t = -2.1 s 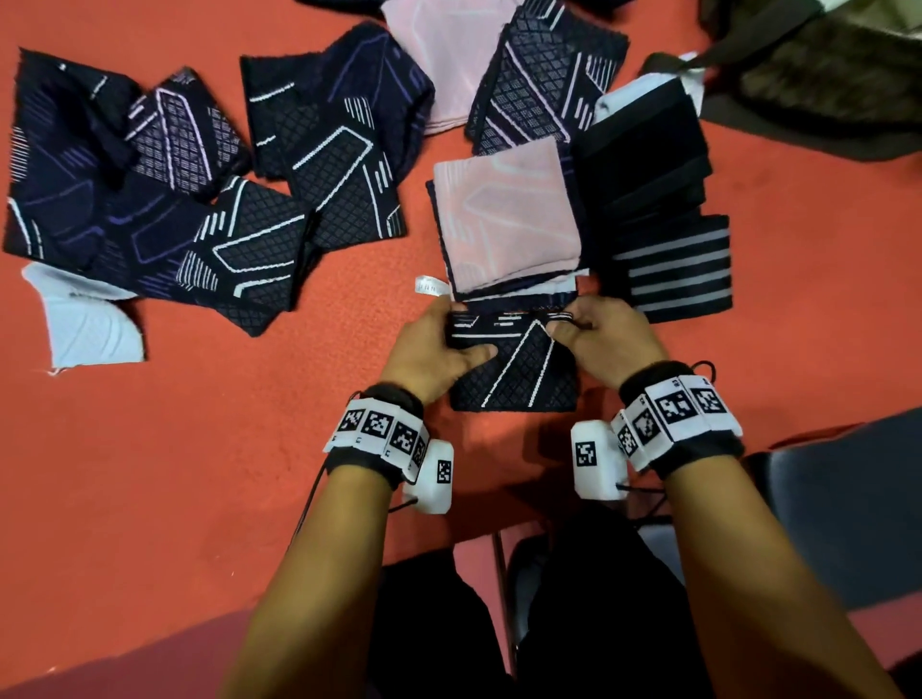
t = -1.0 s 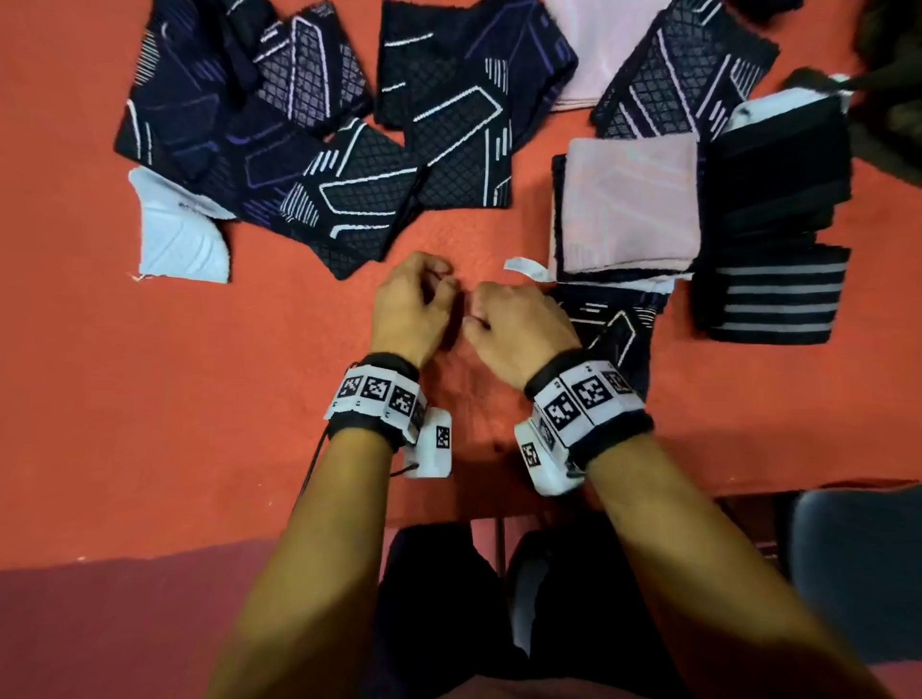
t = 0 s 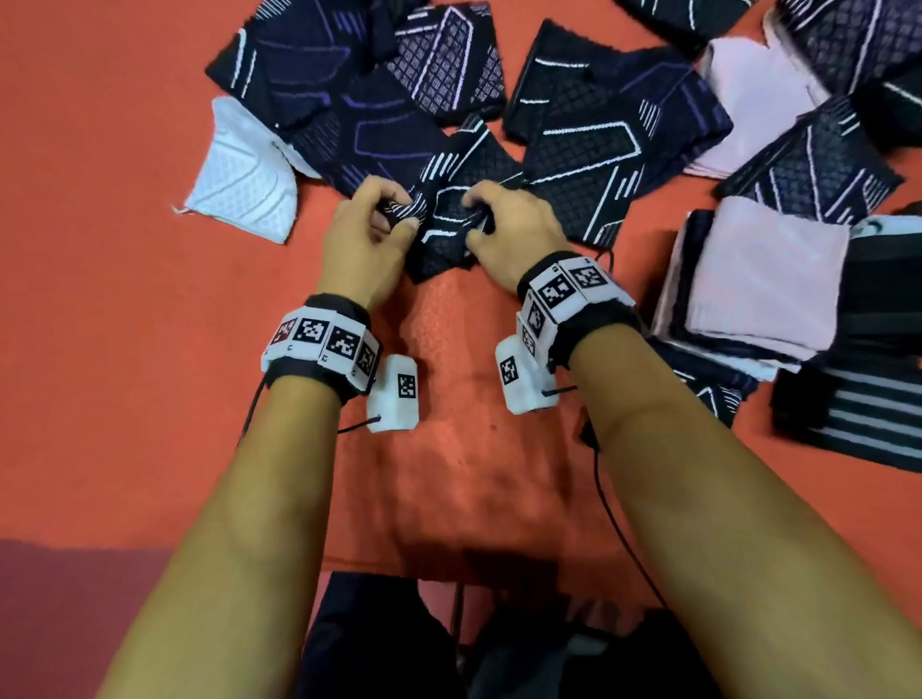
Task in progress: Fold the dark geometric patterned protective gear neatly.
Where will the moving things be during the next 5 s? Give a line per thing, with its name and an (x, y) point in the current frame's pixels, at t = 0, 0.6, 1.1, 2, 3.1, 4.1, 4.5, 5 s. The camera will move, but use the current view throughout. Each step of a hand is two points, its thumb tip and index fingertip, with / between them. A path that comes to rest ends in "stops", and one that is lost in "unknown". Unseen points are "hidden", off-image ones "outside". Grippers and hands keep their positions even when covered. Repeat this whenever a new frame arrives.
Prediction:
black knee sleeve with white lines: (451, 199) (420, 256) (507, 430) (522, 526) (702, 550) (656, 517) (670, 548) (686, 556)
left hand: (416, 224)/(415, 203) (386, 270)/(398, 233) (473, 421)/(482, 434) (494, 521)/(506, 526) (594, 536)/(596, 519) (549, 509)/(568, 512) (625, 580)/(635, 559) (660, 606)/(695, 577)
right hand: (474, 232)/(464, 203) (447, 234)/(449, 234) (545, 443)/(540, 417) (562, 560)/(551, 527) (838, 615)/(833, 616) (734, 556)/(741, 557) (741, 570)/(765, 553) (737, 603)/(769, 599)

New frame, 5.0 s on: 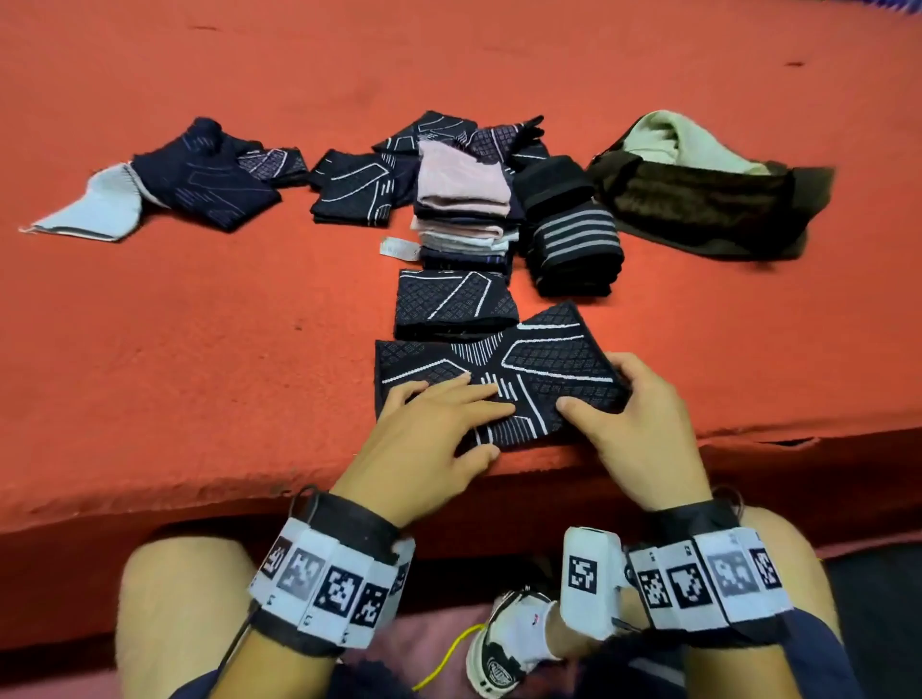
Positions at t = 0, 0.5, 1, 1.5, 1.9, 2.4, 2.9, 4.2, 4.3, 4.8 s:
black knee sleeve with white lines: (501, 375) (494, 378) (482, 379) (453, 388) (434, 398) (425, 402) (446, 379) (458, 323) (458, 313) (460, 289)
left hand: (501, 443)/(519, 394) (484, 425)/(497, 395) (491, 422)/(502, 391) (422, 340)/(446, 351) (409, 380)/(385, 325) (393, 384)/(376, 334) (429, 404)/(415, 329) (426, 348)/(395, 300) (423, 334)/(396, 288) (429, 297)/(435, 268)
right hand: (564, 400)/(579, 371) (528, 406)/(542, 368) (516, 416)/(530, 393) (476, 433)/(489, 412) (474, 407)/(470, 405) (463, 420)/(460, 383) (490, 371)/(472, 343) (503, 343)/(492, 301) (503, 332)/(495, 287) (501, 309)/(492, 282)

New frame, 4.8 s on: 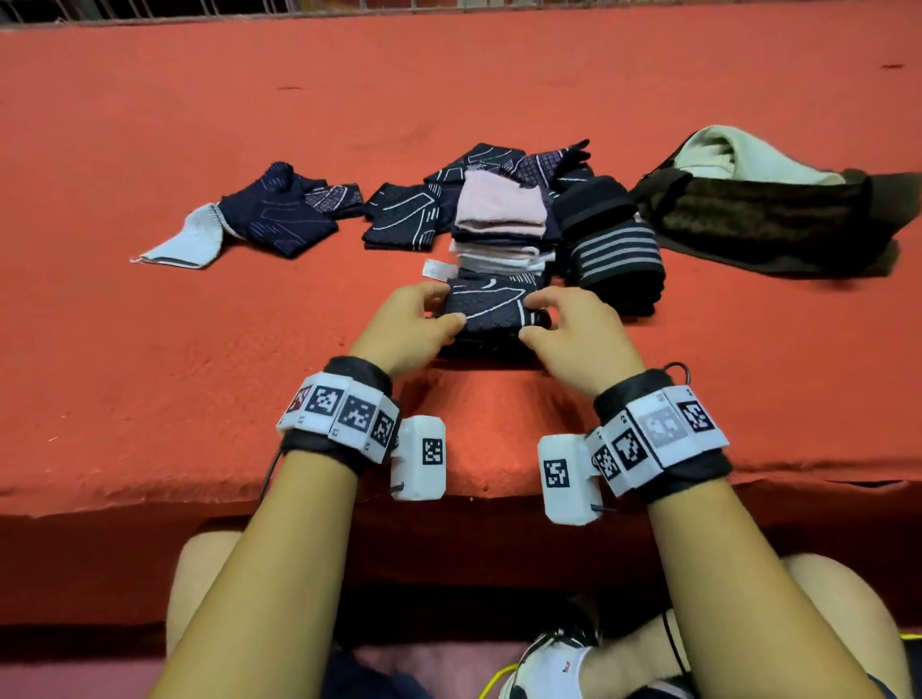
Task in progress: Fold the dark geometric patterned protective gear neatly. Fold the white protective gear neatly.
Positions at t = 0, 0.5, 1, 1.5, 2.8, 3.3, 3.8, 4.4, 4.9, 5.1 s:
white knee sleeve: (190, 239) (190, 239) (190, 239) (190, 239) (191, 217) (198, 215) (339, 276) (494, 343) (461, 349) (454, 345)
left hand: (460, 314)/(467, 287) (459, 317)/(465, 274) (461, 319)/(459, 306) (345, 255)/(351, 246) (206, 239)/(185, 249) (186, 221)/(186, 221) (318, 246)/(328, 240) (433, 260)/(443, 247) (410, 319)/(393, 281) (388, 318)/(384, 278)
right hand: (530, 327)/(522, 301) (520, 322)/(506, 302) (512, 333)/(506, 334) (392, 265)/(389, 257) (226, 218)/(228, 224) (215, 215)/(226, 214) (358, 250)/(376, 273) (495, 280)/(510, 302) (521, 311)/(515, 307) (516, 320)/(511, 311)

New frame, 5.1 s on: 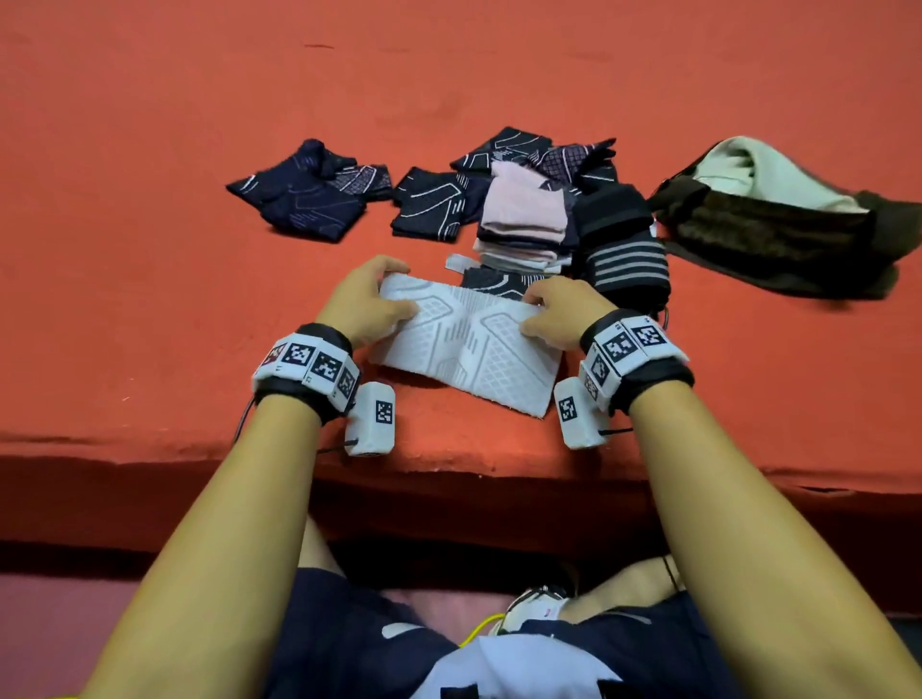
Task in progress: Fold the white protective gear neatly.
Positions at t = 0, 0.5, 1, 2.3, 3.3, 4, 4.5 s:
white knee sleeve: (470, 340) (486, 357) (497, 361) (491, 391) (497, 384) (498, 376) (471, 374)
left hand: (412, 311)/(410, 273) (413, 333)/(421, 307) (472, 356)/(471, 313) (475, 395)/(468, 348) (505, 415)/(480, 367) (497, 398)/(481, 368) (459, 361)/(474, 363)
right hand: (526, 321)/(522, 311) (552, 323)/(551, 308) (537, 337)/(542, 311) (557, 414)/(566, 383) (564, 397)/(567, 372) (521, 384)/(537, 365) (475, 387)/(477, 378)

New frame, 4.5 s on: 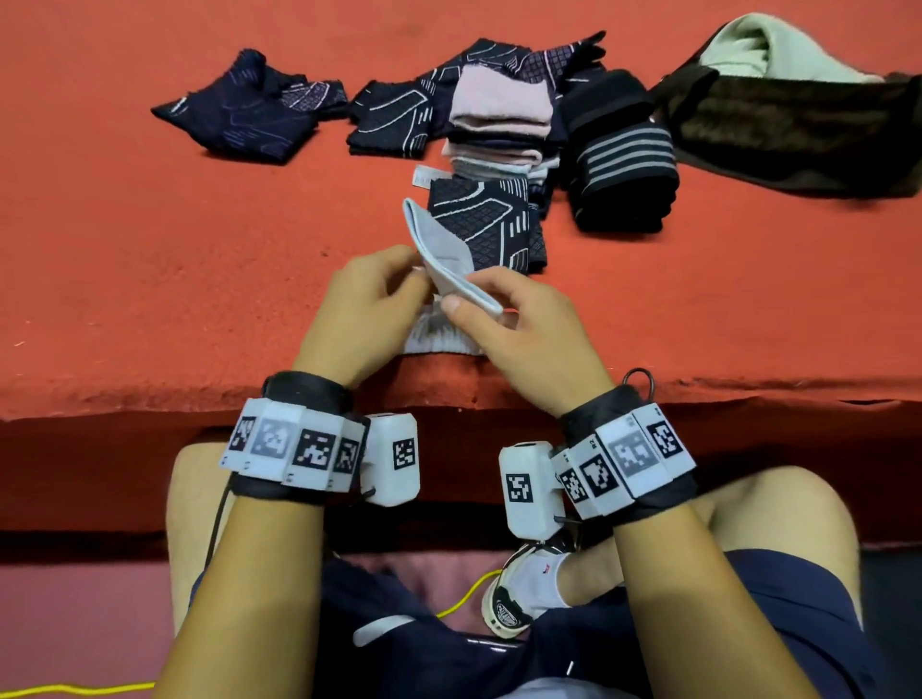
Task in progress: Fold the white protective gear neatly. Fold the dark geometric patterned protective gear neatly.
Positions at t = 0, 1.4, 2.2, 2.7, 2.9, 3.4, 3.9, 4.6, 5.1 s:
white knee sleeve: (444, 282) (401, 296) (422, 234) (477, 193) (470, 209) (468, 215) (467, 249) stops
navy knee sleeve with purple lines: (258, 131) (258, 131) (258, 131) (258, 131) (258, 131) (258, 131) (258, 131) (239, 117) (241, 132)
left hand: (430, 275)/(449, 281) (350, 277)/(350, 292) (389, 253)/(353, 184) (433, 221)/(445, 193) (455, 232)/(440, 209) (431, 212)/(430, 192) (248, 129)/(246, 114) (229, 155)/(225, 127) (223, 166)/(224, 148)
right hand: (450, 302)/(453, 294) (431, 330)/(433, 292) (459, 287)/(451, 227) (517, 227)/(515, 196) (517, 234)/(511, 223) (485, 212)/(491, 185) (288, 103)/(304, 97) (258, 139)/(264, 126) (271, 133)/(274, 138)

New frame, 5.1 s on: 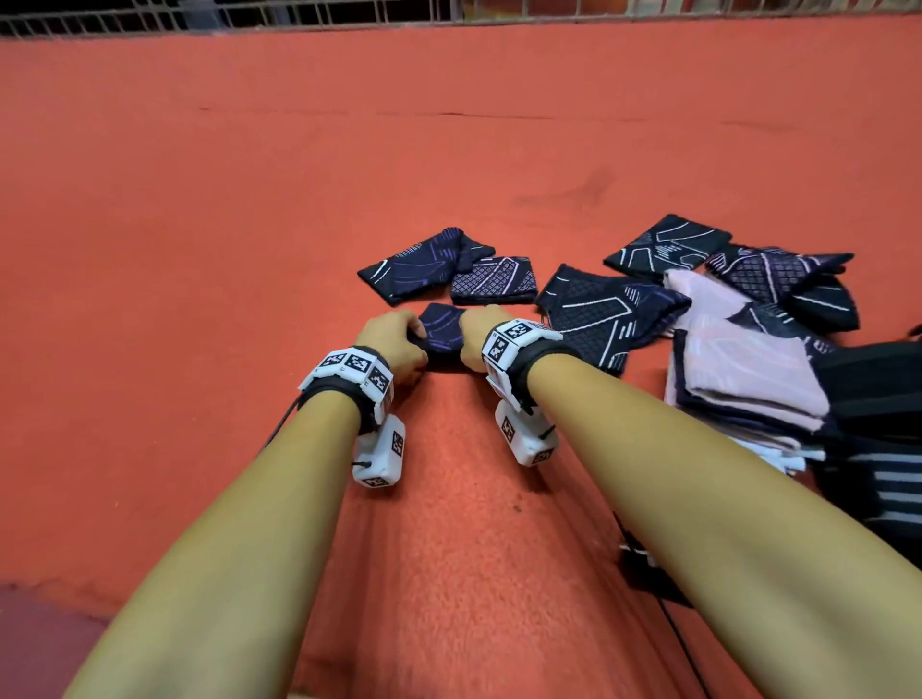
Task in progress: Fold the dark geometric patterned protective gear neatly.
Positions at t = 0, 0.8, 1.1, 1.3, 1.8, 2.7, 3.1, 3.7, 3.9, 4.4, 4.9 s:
navy knee sleeve with purple lines: (442, 330) (585, 445) (748, 517) (753, 546) (702, 569) (691, 566) (695, 570) (713, 516) (722, 514) (737, 535) (735, 534)
left hand: (418, 358)/(422, 339) (537, 411)/(546, 396) (683, 476)/(710, 456) (718, 492)/(745, 493) (602, 529)/(678, 538) (636, 513)/(630, 541) (645, 526)/(700, 525) (684, 525)/(673, 534) (688, 521)/(650, 550) (693, 525)/(645, 534) (673, 523)/(701, 518)
right hand: (472, 341)/(472, 340) (655, 418)/(645, 408) (865, 497)/(846, 490) (846, 549)/(832, 535) (828, 618)/(744, 571) (815, 620)/(728, 543) (783, 591)/(737, 550) (808, 553)/(790, 543) (800, 552)/(777, 526) (803, 539)/(864, 609) (804, 531)/(863, 602)

